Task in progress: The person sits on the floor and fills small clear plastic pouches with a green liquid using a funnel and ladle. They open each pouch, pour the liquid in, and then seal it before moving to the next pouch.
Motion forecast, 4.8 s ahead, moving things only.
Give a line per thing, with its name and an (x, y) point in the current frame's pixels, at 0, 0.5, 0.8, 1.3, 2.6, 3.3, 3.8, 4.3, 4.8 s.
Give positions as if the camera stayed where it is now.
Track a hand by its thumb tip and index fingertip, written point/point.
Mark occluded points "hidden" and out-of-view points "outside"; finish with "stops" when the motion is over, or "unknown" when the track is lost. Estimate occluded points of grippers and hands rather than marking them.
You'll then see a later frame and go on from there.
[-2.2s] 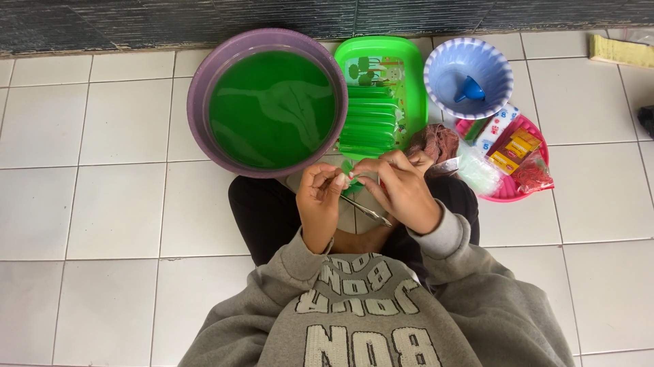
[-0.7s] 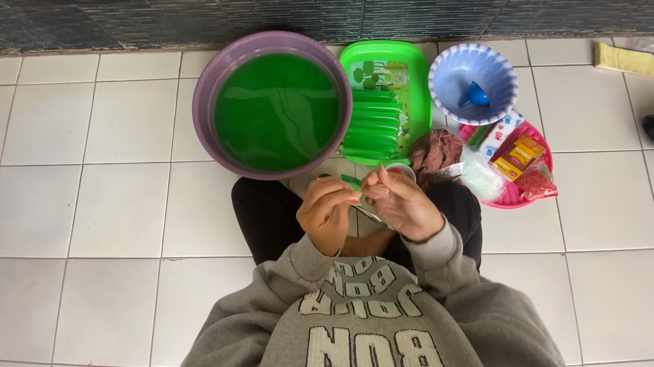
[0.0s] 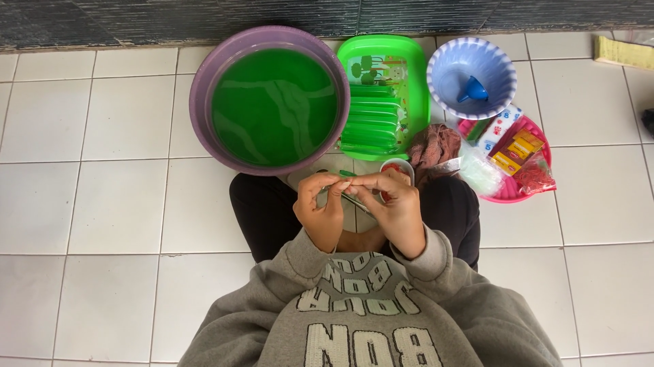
clear pouch filled with green liquid: (347, 185) (351, 195) (362, 185) (381, 150) (368, 152) stops
metal ladle: (350, 200) (350, 200) (350, 200) (350, 200) (350, 200) (340, 188) (330, 131) (276, 116) (315, 93)
left hand: (341, 175)/(333, 179) (341, 174)/(330, 172) (341, 163)/(337, 163) (360, 143)/(352, 133) (307, 269)/(250, 212) (274, 176)/(217, 178) (223, 132)/(201, 138) (224, 152)/(211, 153) (218, 154)/(207, 154)
right hand: (349, 190)/(348, 180) (367, 171)/(358, 172) (378, 182)/(368, 182) (409, 150)/(420, 151) (371, 188)/(373, 186) (363, 209)/(368, 207) (362, 158)/(367, 156) (300, 123)/(294, 114) (334, 84)/(337, 84)

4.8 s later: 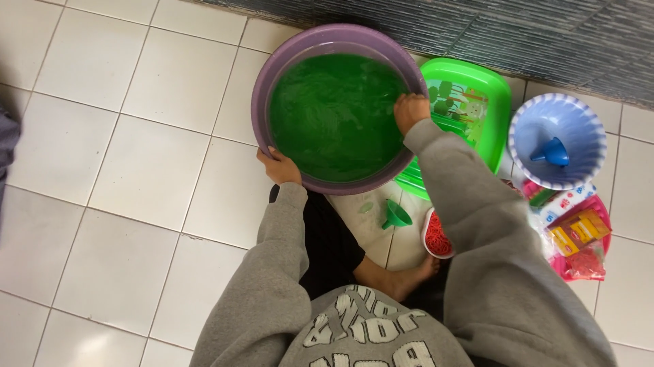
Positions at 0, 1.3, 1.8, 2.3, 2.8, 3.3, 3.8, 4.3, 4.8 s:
metal ladle: (386, 110) (374, 114) (374, 147) (316, 119) (373, 93) (377, 152) (341, 120) (375, 114) (362, 158)
right hand: (405, 102)/(407, 102) (388, 110)/(387, 115) (390, 156)/(392, 159) (329, 141)/(326, 124) (393, 100)/(393, 102) (396, 158)/(399, 166) (363, 137)/(361, 135) (401, 134)/(399, 123) (383, 163)/(386, 169)

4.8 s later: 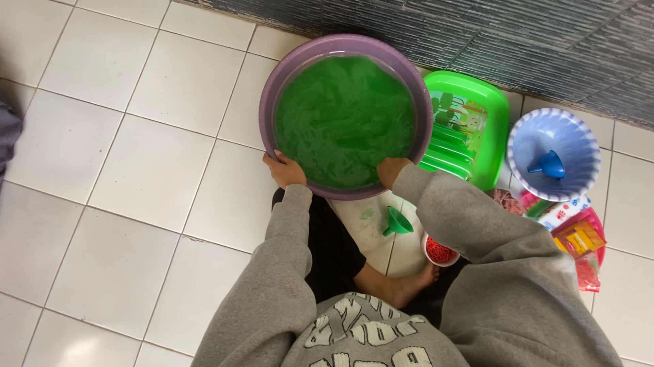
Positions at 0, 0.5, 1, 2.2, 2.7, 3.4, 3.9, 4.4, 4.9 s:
metal ladle: (368, 167) (372, 144) (376, 94) (390, 154) (365, 95) (379, 156) (374, 148) (388, 95) (397, 125)
right hand: (387, 173)/(391, 179) (391, 153)/(392, 156) (392, 115)/(390, 117) (410, 157)/(408, 160) (378, 123)/(378, 114) (397, 163)/(395, 169) (392, 158)/(392, 163) (401, 120)/(399, 105) (413, 136)/(412, 141)

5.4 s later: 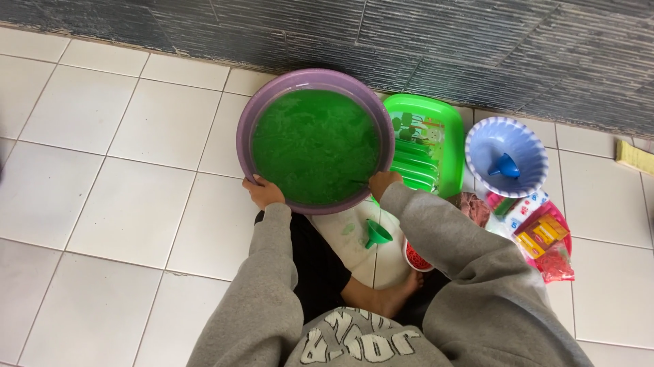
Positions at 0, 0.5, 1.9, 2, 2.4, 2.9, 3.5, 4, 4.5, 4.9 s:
metal ladle: (358, 182) (348, 139) (347, 185) (345, 176) (337, 133) (304, 155) (358, 185) (358, 152) (332, 135) (327, 170)
left hand: (256, 176)/(246, 177) (258, 181)/(248, 183) (250, 186)/(239, 186) (250, 188)/(240, 188) (255, 186)/(245, 188) (254, 182)/(244, 184) (257, 183)/(246, 182) (254, 183)/(241, 184) (257, 184)/(249, 184) (260, 183)/(249, 184)
right hand: (381, 184)/(380, 191) (366, 155)/(365, 153) (366, 188)/(367, 192) (361, 182)/(364, 186) (351, 149)/(351, 153) (320, 166)/(318, 171) (378, 189)/(378, 196) (375, 161)/(375, 164) (340, 160)/(342, 149) (348, 177)/(346, 184)

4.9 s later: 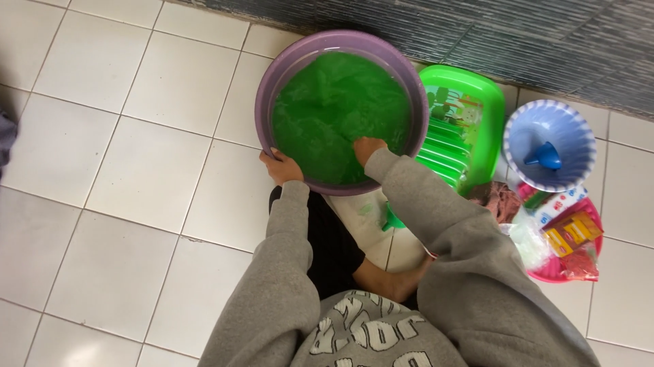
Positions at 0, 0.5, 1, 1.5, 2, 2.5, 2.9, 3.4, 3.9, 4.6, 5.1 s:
metal ladle: (346, 140) (393, 141) (364, 105) (332, 146) (385, 137) (372, 85) (335, 125) (390, 132) (387, 92) (372, 150) (331, 135)
right hand: (368, 149)/(365, 156) (415, 151)/(412, 158) (381, 129)/(372, 113) (345, 153)/(347, 153) (401, 141)/(399, 143) (381, 100)/(376, 97) (344, 129)/(340, 129) (410, 140)/(408, 144) (399, 100)/(396, 105) (382, 163)/(379, 161) (341, 150)/(336, 145)

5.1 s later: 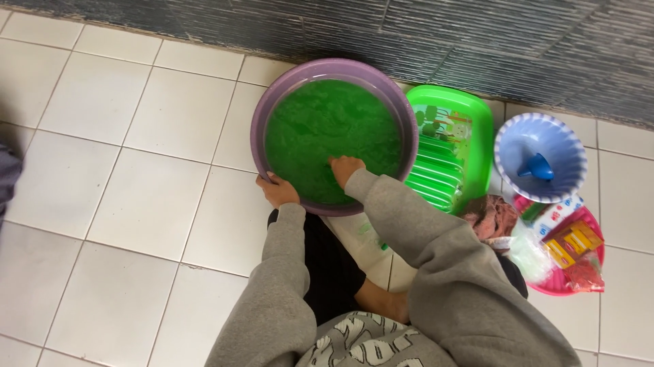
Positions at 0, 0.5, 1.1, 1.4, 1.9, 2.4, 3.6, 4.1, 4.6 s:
metal ladle: (327, 157) (343, 125) (396, 150) (369, 172) (340, 158) (357, 116) (364, 164) (375, 94) (360, 116)
right hand: (338, 171)/(333, 167) (360, 136)/(352, 128) (404, 161)/(411, 158) (376, 173)/(384, 182) (347, 158)/(355, 157) (374, 134)/(364, 120) (392, 165)/(389, 164) (413, 119)/(416, 117) (372, 138)/(370, 121)

